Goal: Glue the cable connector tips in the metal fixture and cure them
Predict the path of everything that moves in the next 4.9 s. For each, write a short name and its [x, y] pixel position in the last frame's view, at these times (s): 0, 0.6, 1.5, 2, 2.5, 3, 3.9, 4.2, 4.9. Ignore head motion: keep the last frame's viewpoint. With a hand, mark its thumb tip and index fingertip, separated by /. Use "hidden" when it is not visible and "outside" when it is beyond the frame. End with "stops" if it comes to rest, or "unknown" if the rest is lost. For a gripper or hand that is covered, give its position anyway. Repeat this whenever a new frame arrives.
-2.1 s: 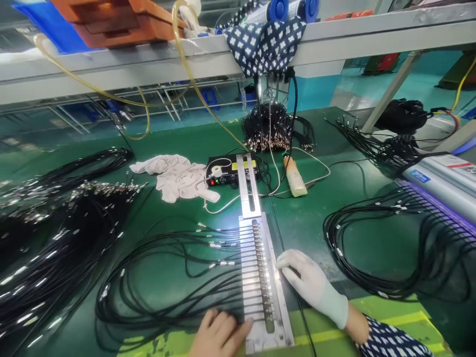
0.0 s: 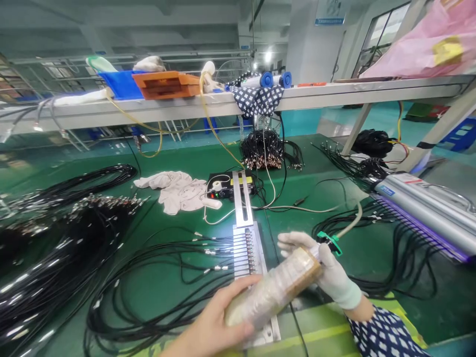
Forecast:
plastic-wrapped cardboard sleeve: [274, 290] [264, 282] [280, 201] stops
black glue syringe with white label: [322, 247] [343, 236] [297, 228] [280, 219] [278, 237] [276, 233] stops
left hand: [252, 332]/[256, 281] [243, 280]/[262, 273] [229, 232]/[228, 226] [235, 230]/[235, 231] stops
right hand: [328, 243]/[293, 235] [371, 221]/[332, 218] [292, 222]/[286, 225] [264, 222]/[261, 217] [260, 239]/[256, 231] [258, 235]/[255, 227] stops

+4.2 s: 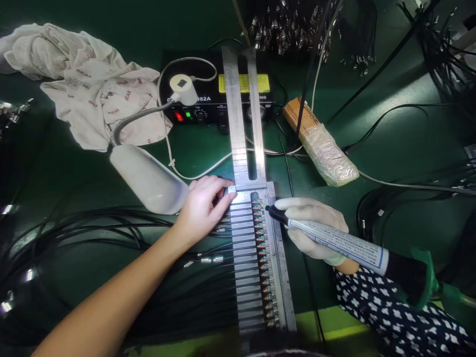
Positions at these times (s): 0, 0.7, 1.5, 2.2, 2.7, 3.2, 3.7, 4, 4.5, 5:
black glue syringe with white label: [346, 247] [341, 242] [356, 256] [350, 252] [352, 253] [348, 249] [354, 259] stops
right hand: [288, 226]/[285, 217] [286, 223]/[283, 213] [294, 233]/[292, 223] [292, 232]/[285, 222] [292, 231]/[286, 222] [290, 229]/[287, 218] [292, 239]/[288, 227] stops

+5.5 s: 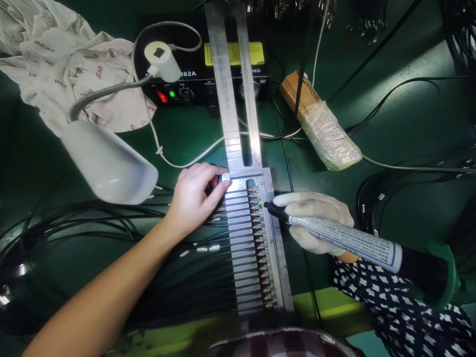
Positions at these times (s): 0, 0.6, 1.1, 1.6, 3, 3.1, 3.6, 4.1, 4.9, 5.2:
black glue syringe with white label: [356, 243] [357, 245] [378, 256] [357, 256] [361, 258] [380, 278] [359, 267] [362, 271] [359, 264] [380, 292]
right hand: [290, 223]/[284, 214] [290, 226]/[284, 216] [301, 233]/[297, 220] [290, 232]/[285, 221] [294, 236]/[291, 224] [297, 242]/[299, 230] [292, 242]/[288, 232] [294, 246]/[289, 236] [293, 242]/[287, 230] [300, 251]/[300, 243]

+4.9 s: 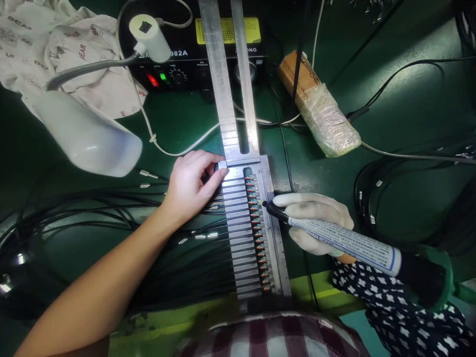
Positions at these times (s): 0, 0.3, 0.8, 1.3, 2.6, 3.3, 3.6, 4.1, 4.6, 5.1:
black glue syringe with white label: [354, 245] [374, 269] [357, 260] [359, 262] [362, 270] [360, 265] [374, 286] [363, 277] [366, 281] [367, 281]
right hand: [289, 227]/[284, 214] [297, 235]/[296, 226] [290, 234]/[287, 225] [293, 235]/[287, 227] [292, 240]/[290, 237] [293, 237]/[288, 230] [299, 246]/[297, 242] [295, 244]/[290, 244] [295, 248]/[293, 248] [296, 249]/[295, 248]

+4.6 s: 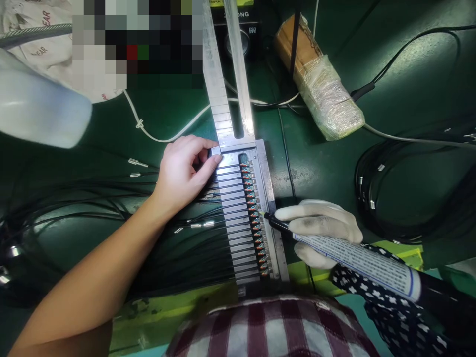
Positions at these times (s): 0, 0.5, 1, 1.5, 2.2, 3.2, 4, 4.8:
black glue syringe with white label: [365, 265] [366, 265] [363, 259] [373, 279] [367, 273] [365, 269] [367, 280] [371, 283]
right hand: [292, 234]/[290, 234] [294, 235]/[292, 234] [293, 229]/[288, 228] [298, 245]/[297, 244] [296, 242]/[292, 242] [293, 239]/[292, 239] [294, 248]/[292, 246] [298, 250]/[294, 250]

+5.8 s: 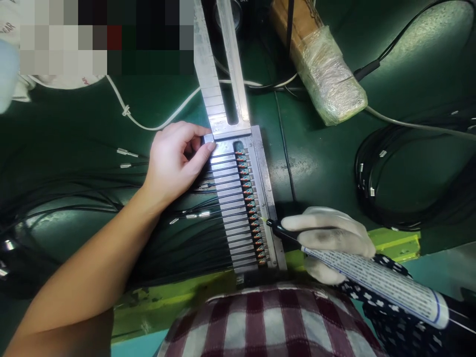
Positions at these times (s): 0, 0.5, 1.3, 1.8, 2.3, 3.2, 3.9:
black glue syringe with white label: [382, 282] [367, 274] [369, 277] [367, 274] [369, 279] [373, 290] [376, 294]

